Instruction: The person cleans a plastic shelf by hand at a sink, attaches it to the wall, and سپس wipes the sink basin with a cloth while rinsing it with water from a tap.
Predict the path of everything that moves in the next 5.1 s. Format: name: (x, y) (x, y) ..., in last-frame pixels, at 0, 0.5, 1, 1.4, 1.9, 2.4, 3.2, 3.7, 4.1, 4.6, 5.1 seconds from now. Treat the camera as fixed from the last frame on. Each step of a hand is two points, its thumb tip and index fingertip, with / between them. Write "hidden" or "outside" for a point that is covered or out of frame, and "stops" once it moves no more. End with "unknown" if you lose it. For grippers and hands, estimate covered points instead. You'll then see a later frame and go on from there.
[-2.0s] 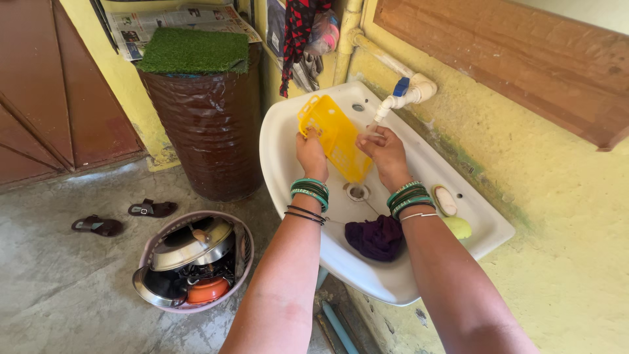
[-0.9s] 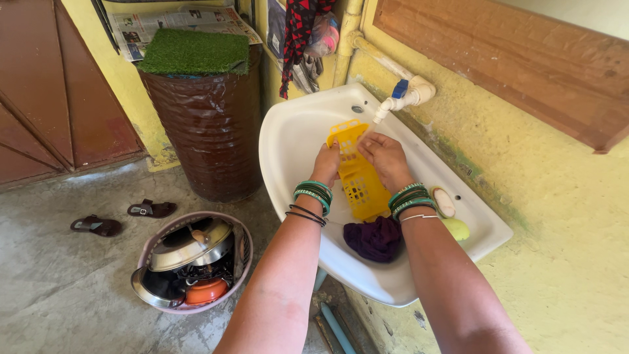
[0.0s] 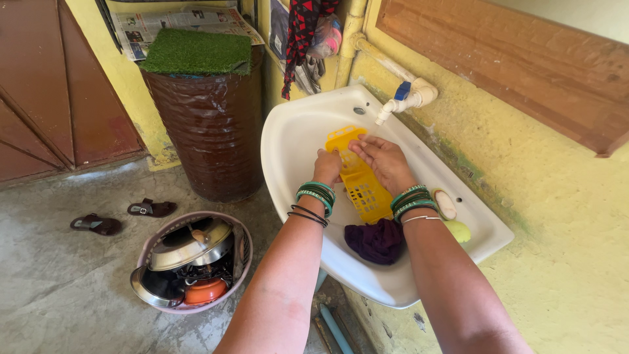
yellow plastic shelf: (359, 176) (360, 174) (358, 172) (357, 173) (352, 159) (349, 153) (359, 175) (366, 179) (367, 178) (363, 177) (358, 173)
left hand: (336, 149)/(331, 154) (342, 149)/(339, 152) (339, 150)/(338, 150) (337, 150)/(336, 152) (333, 139)/(333, 139) (330, 133)/(331, 137) (344, 148)/(337, 148) (357, 159)/(353, 149) (355, 156)/(354, 147) (347, 152)/(343, 151) (340, 148)/(337, 147)
right hand: (363, 143)/(358, 138) (363, 145)/(360, 142) (359, 151)/(359, 143) (359, 148)/(358, 142) (366, 138)/(364, 133) (368, 137)/(367, 132) (366, 139)/(363, 132) (368, 137)/(365, 129) (377, 136)/(377, 128) (366, 142)/(364, 136) (359, 142)/(359, 140)

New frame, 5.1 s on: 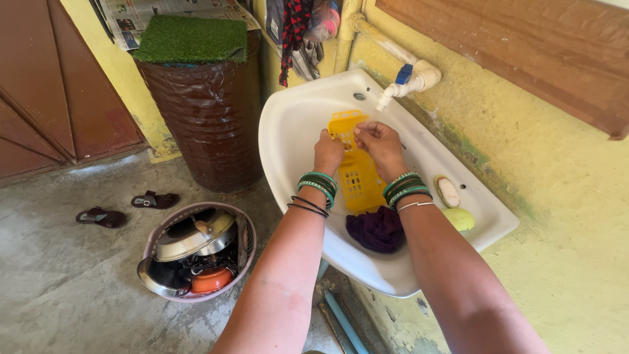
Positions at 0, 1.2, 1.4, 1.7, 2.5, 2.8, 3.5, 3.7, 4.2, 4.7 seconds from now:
yellow plastic shelf: (357, 163) (334, 139) (335, 138) (333, 136) (328, 125) (321, 111) (338, 133) (351, 139) (357, 150) (355, 151)
left hand: (338, 138)/(335, 137) (306, 135)/(304, 135) (308, 134)/(306, 133) (305, 130)/(304, 128) (315, 105)/(279, 113) (319, 106)/(292, 117) (338, 116)/(343, 124) (351, 124)/(356, 134) (352, 136)/(359, 138) (352, 137)/(356, 139)
right hand: (357, 131)/(358, 129) (365, 128)/(365, 123) (365, 129)/(365, 123) (371, 135)/(375, 125) (368, 144)/(364, 123) (365, 140)/(354, 111) (380, 130)/(369, 130) (381, 126)/(372, 125) (376, 127)/(368, 125) (374, 128)/(367, 124)

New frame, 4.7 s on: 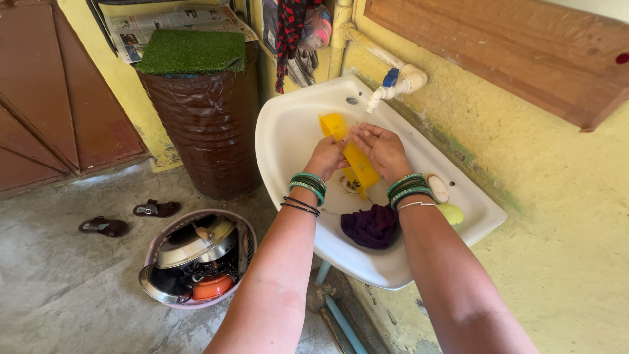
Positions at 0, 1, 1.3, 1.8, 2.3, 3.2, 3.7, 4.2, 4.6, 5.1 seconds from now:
yellow plastic shelf: (349, 153) (343, 151) (343, 150) (342, 153) (344, 152) (331, 146) (341, 146) (339, 133) stops
left hand: (345, 140)/(349, 142) (342, 140)/(342, 140) (343, 135)/(342, 138) (336, 127)/(339, 139) (333, 131)/(339, 138) (330, 129)/(331, 132) (307, 125)/(306, 123) (326, 119)/(311, 126) (336, 115)/(327, 118) (336, 128)/(331, 131)
right hand: (366, 131)/(359, 127) (361, 135)/(358, 129) (361, 135)/(359, 127) (360, 135)/(358, 127) (360, 135)/(358, 126) (344, 170)/(345, 139) (365, 145)/(362, 141) (367, 143)/(362, 140) (373, 135)/(363, 137) (370, 135)/(366, 131)

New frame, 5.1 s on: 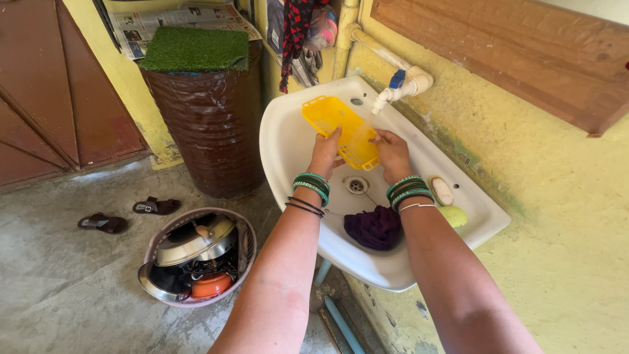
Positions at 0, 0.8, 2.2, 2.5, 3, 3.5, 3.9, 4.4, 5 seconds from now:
yellow plastic shelf: (342, 133) (349, 144) (340, 106) (338, 107) (336, 110) (338, 112) (340, 116) (339, 118) (346, 116)
left hand: (340, 128)/(335, 132) (341, 146)/(330, 122) (329, 128)/(322, 96) (327, 129)/(321, 97) (326, 131)/(320, 99) (329, 127)/(322, 99) (333, 131)/(324, 103) (334, 132)/(324, 103) (340, 128)/(333, 100)
right hand: (375, 136)/(370, 132) (358, 144)/(360, 134) (387, 76)/(396, 69) (385, 82)/(400, 70) (397, 85)/(402, 63) (398, 85)/(391, 64) (394, 83)/(389, 63) (389, 88)/(385, 67) (376, 188)/(382, 157)

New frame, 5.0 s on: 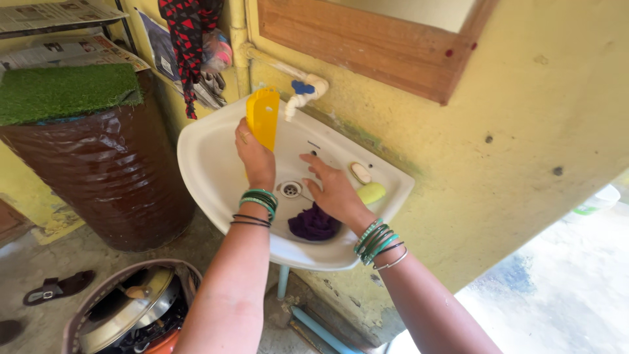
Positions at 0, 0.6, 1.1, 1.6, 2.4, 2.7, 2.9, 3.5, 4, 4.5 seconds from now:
yellow plastic shelf: (262, 130) (234, 134) (256, 162) (273, 159) (293, 158) (286, 157) (283, 162) (251, 151) (249, 162) (307, 152)
left hand: (260, 141)/(247, 118) (221, 142)/(216, 139) (247, 160)/(233, 153) (268, 152)/(251, 137) (241, 159)/(247, 144) (233, 163)/(237, 145) (246, 164)/(245, 151) (211, 143)/(208, 126) (213, 156)/(207, 137) (258, 153)/(263, 122)
right hand: (305, 182)/(302, 156) (345, 183)/(336, 164) (292, 204)/(300, 168) (298, 199)/(308, 173) (349, 158)/(350, 153) (346, 156)/(348, 155) (337, 167)/(337, 162) (303, 236)/(320, 211) (299, 236)/(290, 207) (347, 164)/(378, 143)

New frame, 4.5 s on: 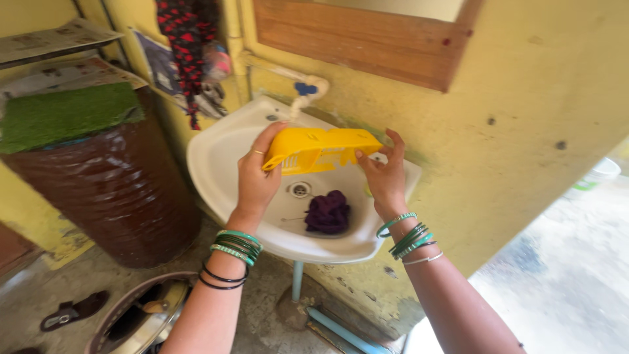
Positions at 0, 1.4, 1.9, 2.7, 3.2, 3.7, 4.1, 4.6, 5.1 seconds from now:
yellow plastic shelf: (322, 149) (444, 151) (467, 140) (521, 174) (481, 192) (499, 179) (482, 191) (474, 196) (496, 194)
left hand: (277, 152)/(282, 123) (388, 158)/(398, 126) (398, 138)/(403, 96) (437, 167)/(458, 135) (433, 165)/(441, 143) (427, 168)/(434, 144) (426, 175)/(414, 151) (419, 183)/(420, 168) (426, 185)/(424, 164)
right hand: (360, 158)/(388, 137) (493, 165)/(503, 149) (516, 162)/(539, 145) (589, 202)/(607, 197) (535, 209)/(538, 193) (571, 203)/(592, 190) (543, 202)/(586, 187) (519, 217)/(539, 204) (544, 219)/(548, 209)

